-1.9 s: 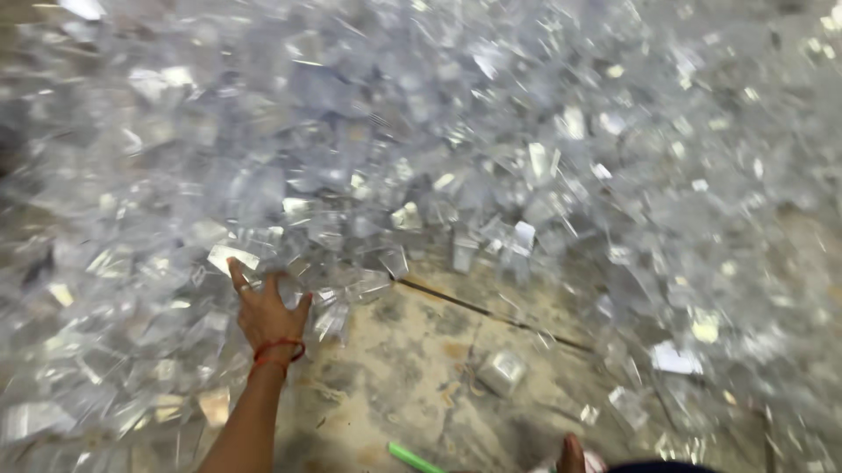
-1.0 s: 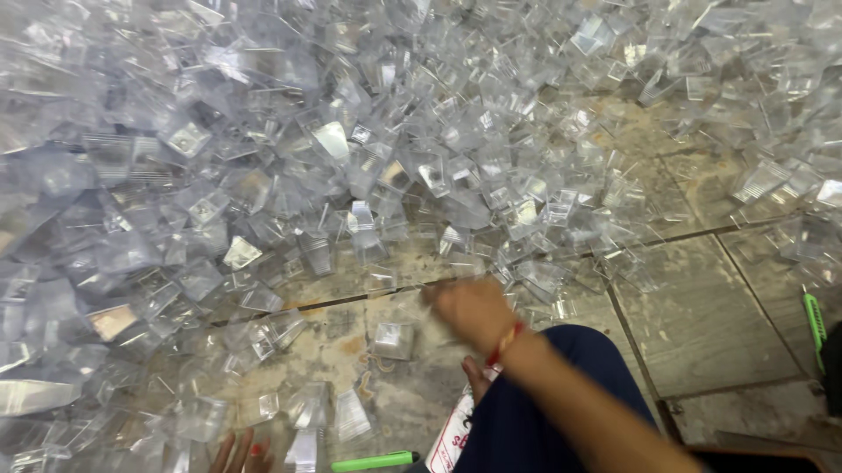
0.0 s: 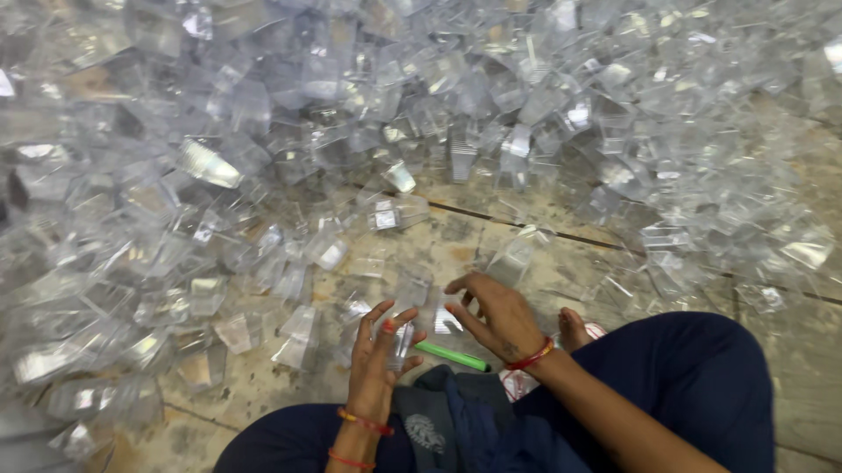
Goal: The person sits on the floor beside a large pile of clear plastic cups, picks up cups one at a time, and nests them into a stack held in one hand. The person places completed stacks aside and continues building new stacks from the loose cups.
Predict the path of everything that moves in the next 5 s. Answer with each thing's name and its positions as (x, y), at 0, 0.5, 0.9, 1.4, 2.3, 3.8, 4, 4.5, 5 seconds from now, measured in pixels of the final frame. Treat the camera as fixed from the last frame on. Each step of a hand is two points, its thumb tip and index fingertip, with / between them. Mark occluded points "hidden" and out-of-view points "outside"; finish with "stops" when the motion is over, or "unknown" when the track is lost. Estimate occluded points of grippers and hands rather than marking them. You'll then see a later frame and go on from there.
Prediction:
stack of nested clear cups: (399, 344) (396, 332) (365, 330) (366, 328) (379, 318) (337, 325) (407, 333) stops
left hand: (387, 321)/(395, 301) (368, 316)/(395, 300) (336, 320)/(353, 305) (326, 321)/(348, 303) (326, 313)/(353, 292) (314, 307)/(319, 296) (411, 319)/(412, 315) (428, 326)/(423, 327) (428, 327)/(422, 323)
right hand: (450, 310)/(452, 291) (459, 300)/(456, 286) (450, 310)/(452, 296) (395, 283)/(397, 275) (385, 291)/(373, 295) (404, 324)/(398, 277) (444, 305)/(429, 269) (445, 308)/(424, 287) (445, 305)/(421, 288)

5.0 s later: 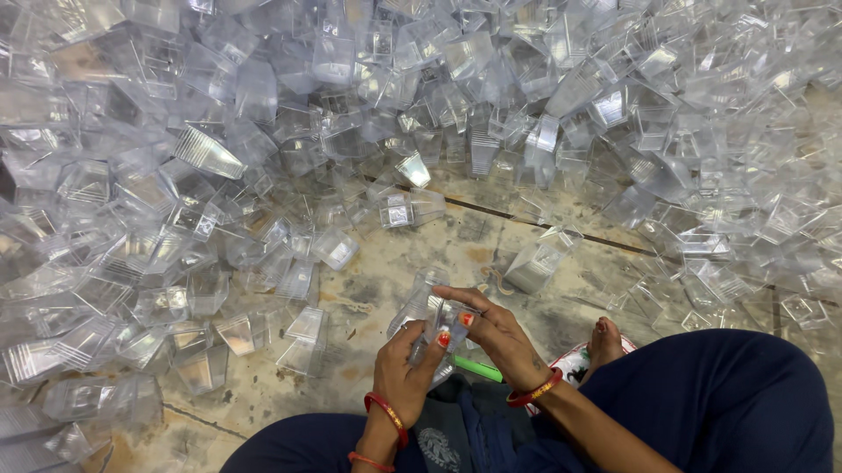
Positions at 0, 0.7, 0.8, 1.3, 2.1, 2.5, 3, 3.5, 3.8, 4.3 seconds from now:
stack of nested clear cups: (424, 344) (377, 336) (368, 342) (416, 344) (409, 339) (402, 340) (417, 342) (416, 341) (413, 340) (399, 340)
clear square plastic cup: (426, 289) (426, 289) (431, 283) (463, 300) (443, 303) (426, 311) hidden hidden hidden hidden
left hand: (445, 339)/(437, 332) (349, 313)/(370, 300) (338, 317)/(359, 304) (441, 339)/(425, 316) (438, 337)/(410, 305) (436, 333)/(407, 304) (444, 340)/(426, 314) (445, 338)/(429, 318) (442, 334)/(428, 316) (425, 334)/(408, 317)
right hand: (465, 316)/(437, 295) (451, 289)/(443, 265) (440, 287)/(429, 264) (468, 289)/(456, 270) (471, 304)/(456, 273) (495, 298)/(471, 246) (472, 326)/(453, 267) (474, 320)/(460, 258) (473, 312)/(471, 246) (493, 282)/(492, 234)

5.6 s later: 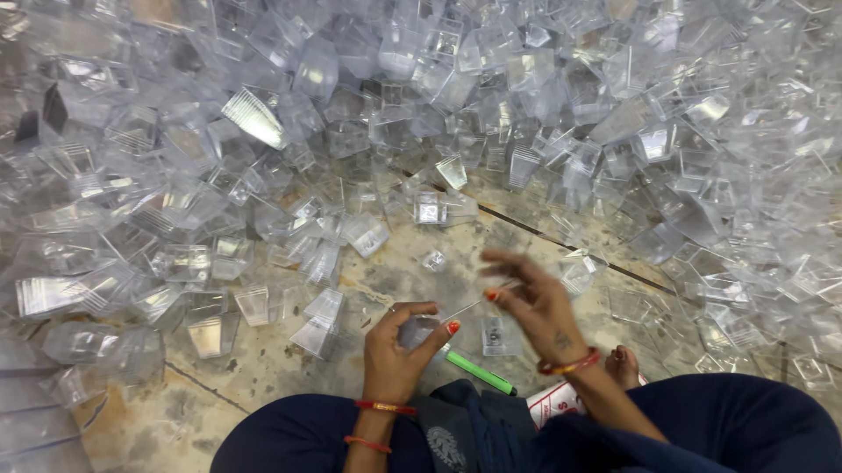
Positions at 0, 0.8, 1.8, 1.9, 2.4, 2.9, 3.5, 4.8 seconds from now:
stack of nested clear cups: (421, 332) (388, 335) (386, 341) (388, 341) (387, 323) (409, 317) (424, 318) (418, 322)
short stack of clear cups: (578, 273) (578, 273) (573, 294) (574, 289) (551, 291) stops
left hand: (449, 329)/(436, 313) (360, 295)/(384, 285) (355, 303)/(379, 293) (359, 303)/(383, 292) (345, 309)/(384, 288) (379, 314)/(396, 273) (399, 323)/(414, 273) (395, 314)/(413, 283)
right hand: (493, 294)/(486, 255) (690, 282)/(684, 256) (581, 259)/(605, 249) (596, 253)/(616, 251) (532, 292)/(572, 258) (439, 270)/(433, 256) (504, 344)/(495, 329) (477, 355)/(468, 341)

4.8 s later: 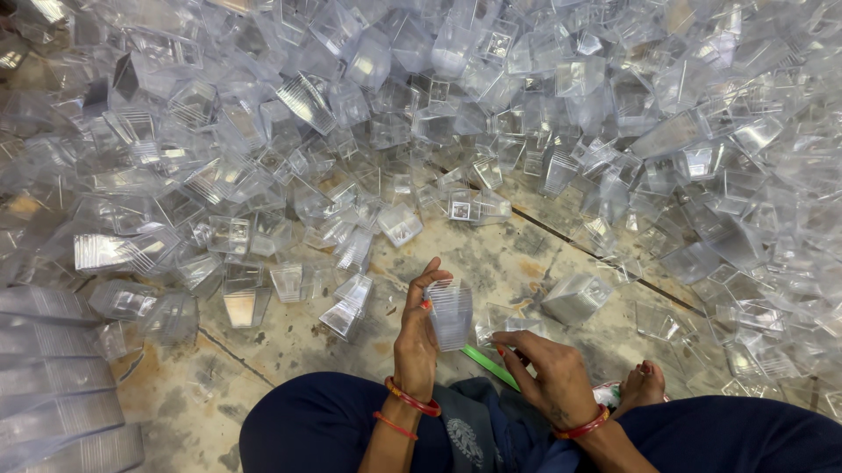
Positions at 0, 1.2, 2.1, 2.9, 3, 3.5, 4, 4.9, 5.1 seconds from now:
stack of nested clear cups: (449, 314) (464, 333) (441, 332) (472, 348) (474, 346) (475, 346) (475, 346) (400, 313) (382, 317)
small clear square cup: (521, 334) hidden (508, 334) (505, 323) (507, 322) (510, 321) (511, 322) hidden hidden
left hand: (427, 303)/(445, 276) (481, 320)/(474, 283) (447, 300)/(450, 295) (497, 332)/(483, 332) (500, 332)/(485, 331) (500, 335)/(488, 328) (503, 336)/(489, 329) (371, 284)/(386, 267) (337, 298)/(362, 283)
right hand: (502, 353)/(494, 338) (491, 329)/(478, 330) (522, 324)/(509, 303) (523, 323)/(507, 288) (529, 321)/(507, 287) (532, 317)/(508, 287) (541, 318)/(508, 289) (511, 313)/(513, 278) (474, 343)/(454, 304)

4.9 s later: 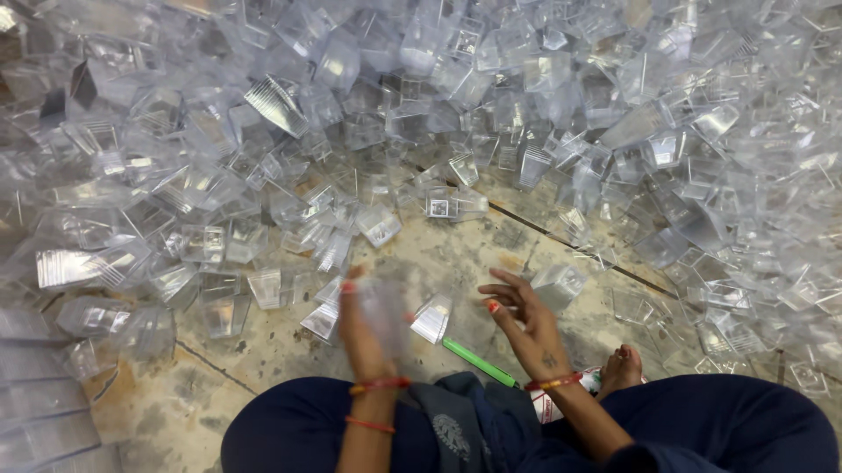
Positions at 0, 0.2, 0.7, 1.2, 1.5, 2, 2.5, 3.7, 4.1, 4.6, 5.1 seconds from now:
stack of nested clear cups: (382, 313) (365, 318) (391, 314) (392, 317) (392, 316) (394, 318) (413, 328) (424, 314) (407, 305) (381, 311) (384, 314)
clear ribbed plastic cup: (432, 319) (432, 319) (491, 303) (494, 313) (495, 314) (498, 317) (511, 296) hidden hidden hidden hidden
clear tapered plastic cup: (378, 225) (378, 225) (378, 225) (378, 225) (378, 225) (378, 225) (378, 225) (378, 225) (378, 225) (413, 250) (445, 280)
clear cup with shiny base: (442, 205) (442, 205) (442, 205) (442, 205) (442, 205) (442, 205) (442, 205) (433, 223) hidden hidden hidden
left hand: (350, 286)/(366, 267) (317, 301)/(342, 285) (350, 290)/(381, 278) (353, 290)/(382, 281) (354, 289)/(382, 280) (357, 288)/(384, 279) (402, 288)/(412, 277) (424, 283)/(404, 255) (397, 276)/(389, 257) (345, 294)/(351, 281) (344, 290)/(349, 277)
right hand: (491, 306)/(492, 272) (457, 338)/(435, 301) (500, 299)/(492, 279) (505, 304)/(491, 289) (506, 304)/(489, 290) (508, 302)/(490, 293) (529, 275)/(519, 279) (450, 215)/(441, 216) (416, 225)/(413, 207) (415, 270)/(413, 228) (446, 304)/(451, 261)

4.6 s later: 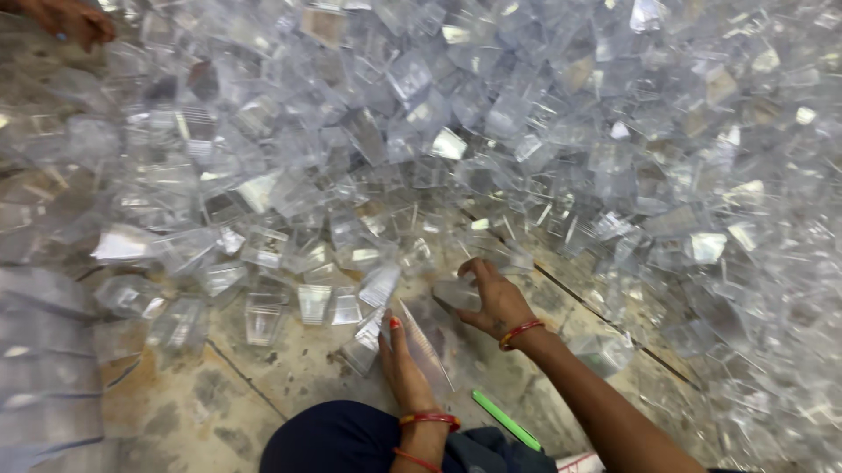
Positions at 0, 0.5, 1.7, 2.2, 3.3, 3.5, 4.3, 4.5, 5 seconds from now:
stack of nested clear cups: (421, 348) (429, 353) (432, 351) (432, 350) (444, 355) (451, 357) stops
clear tapered plastic cup: (457, 293) (482, 329) (509, 360) (534, 363) (519, 376) (516, 378) (559, 386) stops
left hand: (392, 324)/(392, 312) (400, 321)/(397, 309) (404, 320)/(405, 310) (407, 320)/(407, 310) (422, 322)/(426, 313) (430, 323)/(432, 311) (428, 324)/(438, 319) stops
right hand: (458, 314)/(463, 272) (482, 354)/(492, 312) (502, 370)/(519, 344) (531, 388)/(550, 351) (517, 374)/(500, 353) (504, 388)/(500, 346) (585, 376)/(565, 356) stops

